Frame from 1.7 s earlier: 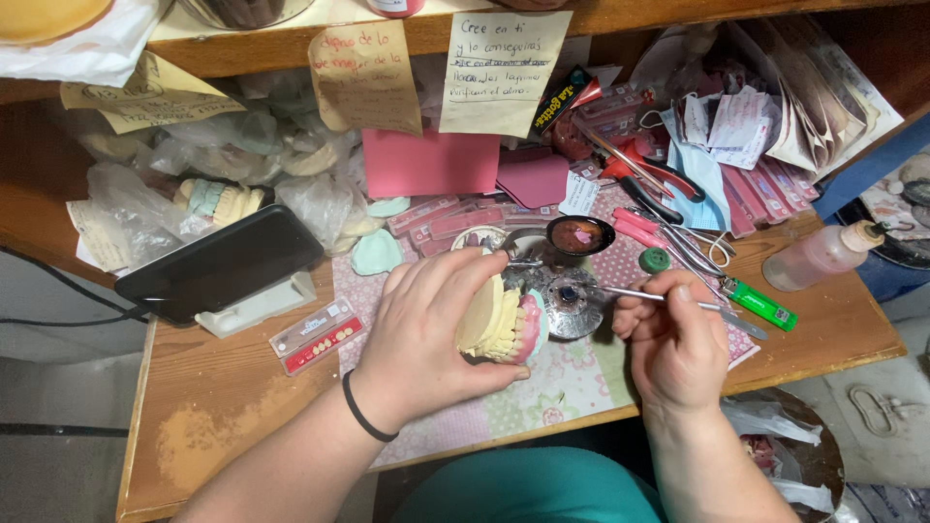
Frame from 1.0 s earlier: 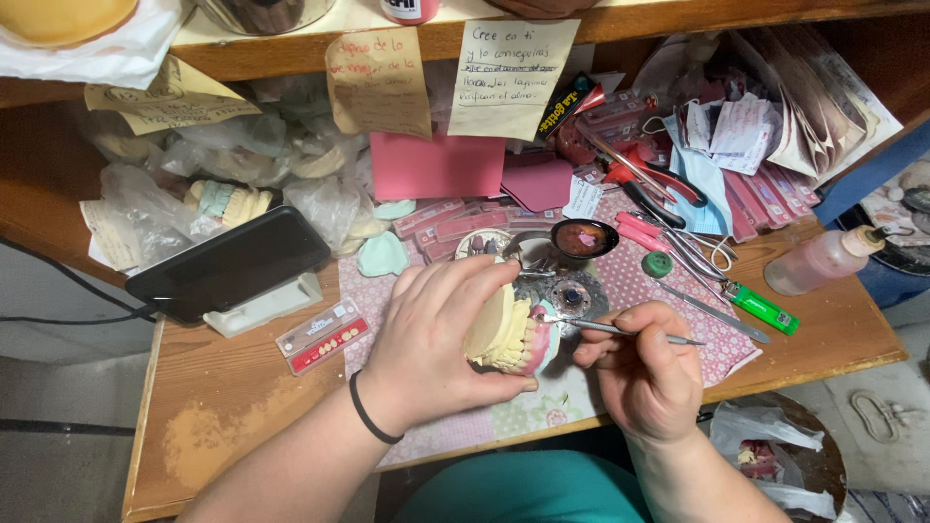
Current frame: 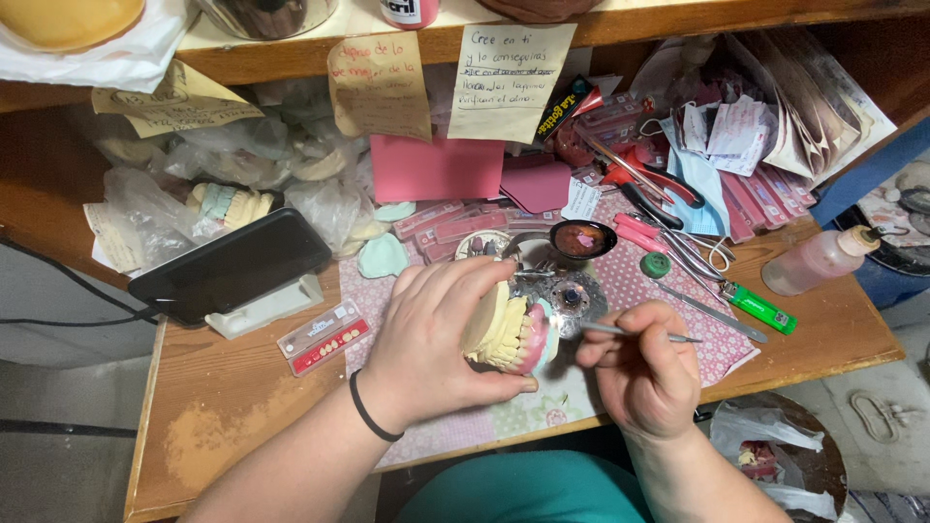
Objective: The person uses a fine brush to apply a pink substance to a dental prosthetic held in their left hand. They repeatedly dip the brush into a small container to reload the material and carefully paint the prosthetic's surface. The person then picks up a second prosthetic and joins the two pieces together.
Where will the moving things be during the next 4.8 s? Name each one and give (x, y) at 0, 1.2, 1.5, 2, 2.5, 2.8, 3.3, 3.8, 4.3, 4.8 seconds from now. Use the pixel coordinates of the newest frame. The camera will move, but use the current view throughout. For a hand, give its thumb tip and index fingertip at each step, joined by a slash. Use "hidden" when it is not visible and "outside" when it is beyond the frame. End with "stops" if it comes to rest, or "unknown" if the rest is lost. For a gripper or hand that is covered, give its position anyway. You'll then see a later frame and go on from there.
thin metal wax tool: (619, 331) (619, 332) (618, 338) (620, 332) (628, 332) (630, 332) (629, 327) (627, 334) (659, 270) (653, 308)
right hand: (652, 329)/(628, 327) (646, 339)/(622, 327) (641, 347)/(621, 333) (644, 339)/(621, 326) (649, 340)/(622, 322) (651, 341)/(626, 325) (654, 332)/(628, 322) (654, 338)/(630, 328) (677, 265)/(656, 262) (682, 308)/(653, 299)

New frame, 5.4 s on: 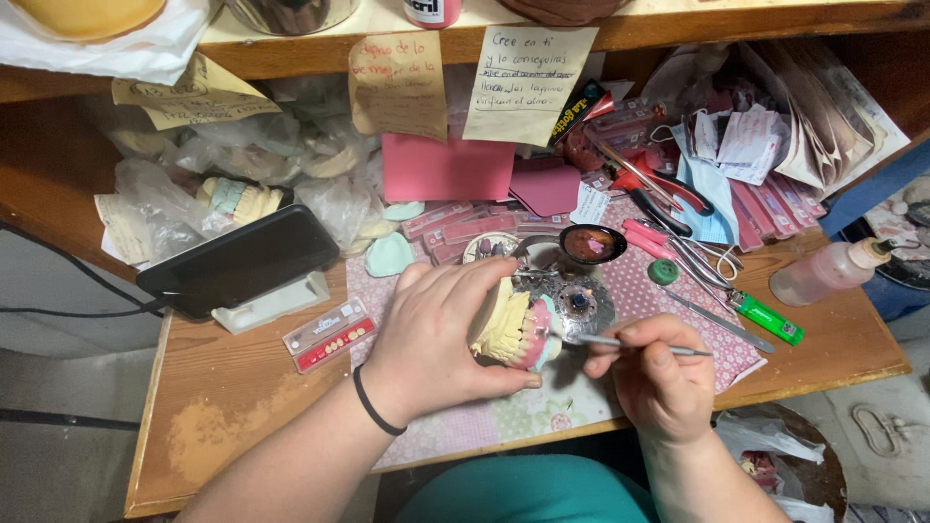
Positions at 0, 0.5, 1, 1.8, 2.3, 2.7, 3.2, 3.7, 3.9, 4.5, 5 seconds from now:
thin metal wax tool: (625, 344) (625, 337) (629, 328) (639, 323) (663, 335) (668, 275) (634, 352) (625, 357) (630, 348) (626, 338) (631, 323)
right hand: (652, 352)/(628, 339) (654, 345)/(630, 330) (657, 333)/(629, 320) (661, 326)/(636, 314) (685, 340)/(659, 326) (681, 269)/(664, 266) (663, 359)/(638, 345) (651, 369)/(628, 352) (657, 356)/(633, 342) (653, 348)/(628, 329) (654, 325)/(625, 314)

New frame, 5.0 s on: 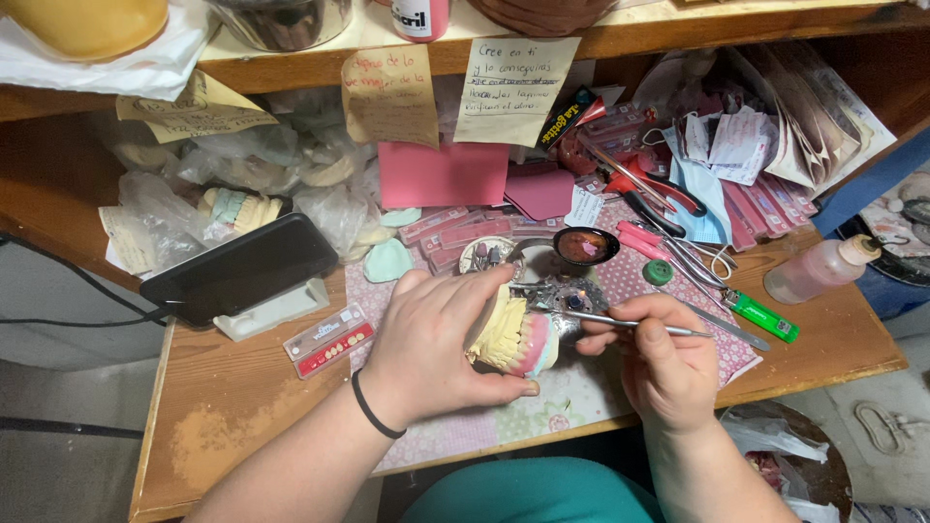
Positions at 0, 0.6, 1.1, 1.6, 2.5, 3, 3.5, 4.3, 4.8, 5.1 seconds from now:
thin metal wax tool: (625, 323) (658, 275) (617, 356) (613, 366) (662, 271) (653, 310) (621, 365) (621, 343) (627, 337) (627, 361)
right hand: (646, 324)/(619, 314) (671, 270)/(652, 268) (645, 362)/(619, 351) (633, 384)/(611, 363) (677, 264)/(655, 263) (683, 312)/(657, 303) (644, 380)/(623, 363) (646, 355)/(621, 334) (658, 343)/(632, 330) (658, 375)/(631, 356)

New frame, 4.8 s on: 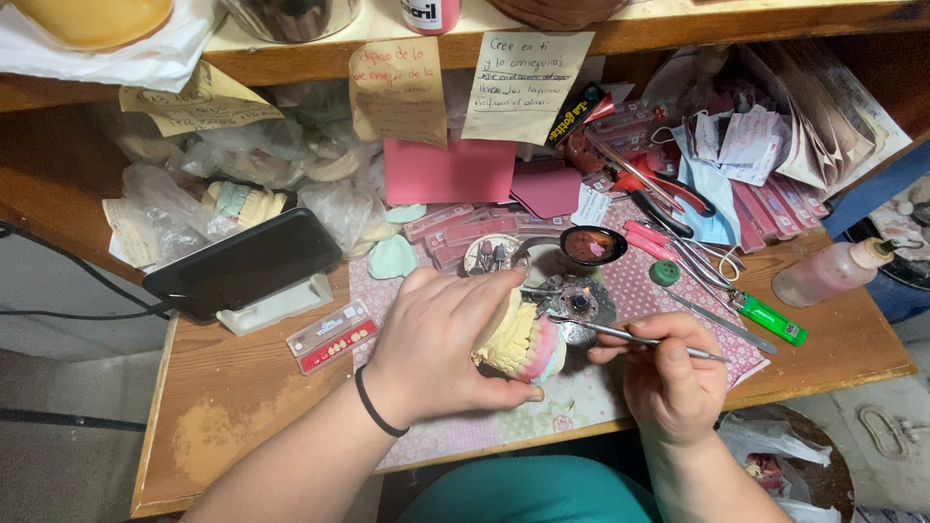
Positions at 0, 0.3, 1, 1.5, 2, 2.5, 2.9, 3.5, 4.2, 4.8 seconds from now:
hinged dental model with yellow cast and pink wax denture: (519, 338) (515, 333) (515, 332) (515, 330) (515, 329) (510, 310) (517, 342) (483, 387) (480, 370) (478, 368)
thin metal wax tool: (634, 338) (634, 363) (643, 357) (694, 287) (711, 354) (589, 341) (601, 347) (548, 332) (548, 343) (670, 297)
left hand: (538, 400)/(522, 275) (536, 394)/(510, 272) (531, 392)/(510, 273) (530, 391)/(508, 276) (533, 389)/(506, 271) (552, 408)/(468, 252) (575, 477)/(446, 300) (505, 413)/(472, 316) (492, 404)/(470, 320) (497, 409)/(467, 323)
right hand: (666, 345)/(639, 331) (666, 378)/(638, 359) (668, 370)/(645, 352) (702, 288)/(702, 284) (697, 343)/(666, 330) (527, 409)/(566, 375) (515, 422)/(583, 372) (520, 435)/(541, 386) (515, 407)/(538, 374) (667, 334)/(635, 329)

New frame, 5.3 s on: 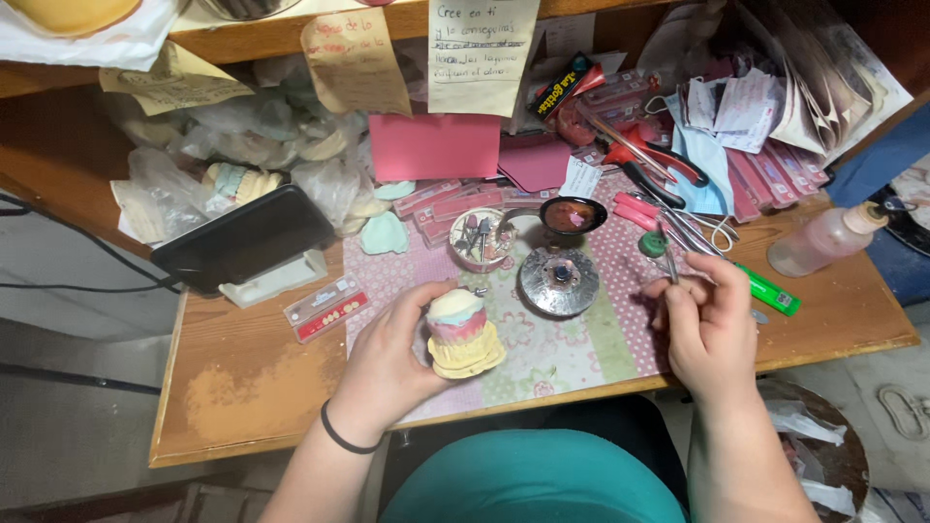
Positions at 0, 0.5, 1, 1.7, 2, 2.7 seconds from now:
thin metal wax tool: (668, 259) (537, 324) (533, 344) (530, 346) (530, 365) (528, 371)
left hand: (481, 371)/(452, 293) (472, 399)/(446, 283) (439, 321)/(462, 284) (466, 308)/(452, 266) (453, 290)/(433, 242) (480, 289)/(446, 241)
right hand: (679, 289)/(691, 267) (486, 398)/(525, 344) (484, 376)/(518, 341) (493, 394)/(519, 351) (489, 417)/(521, 373) (478, 417)/(516, 382)

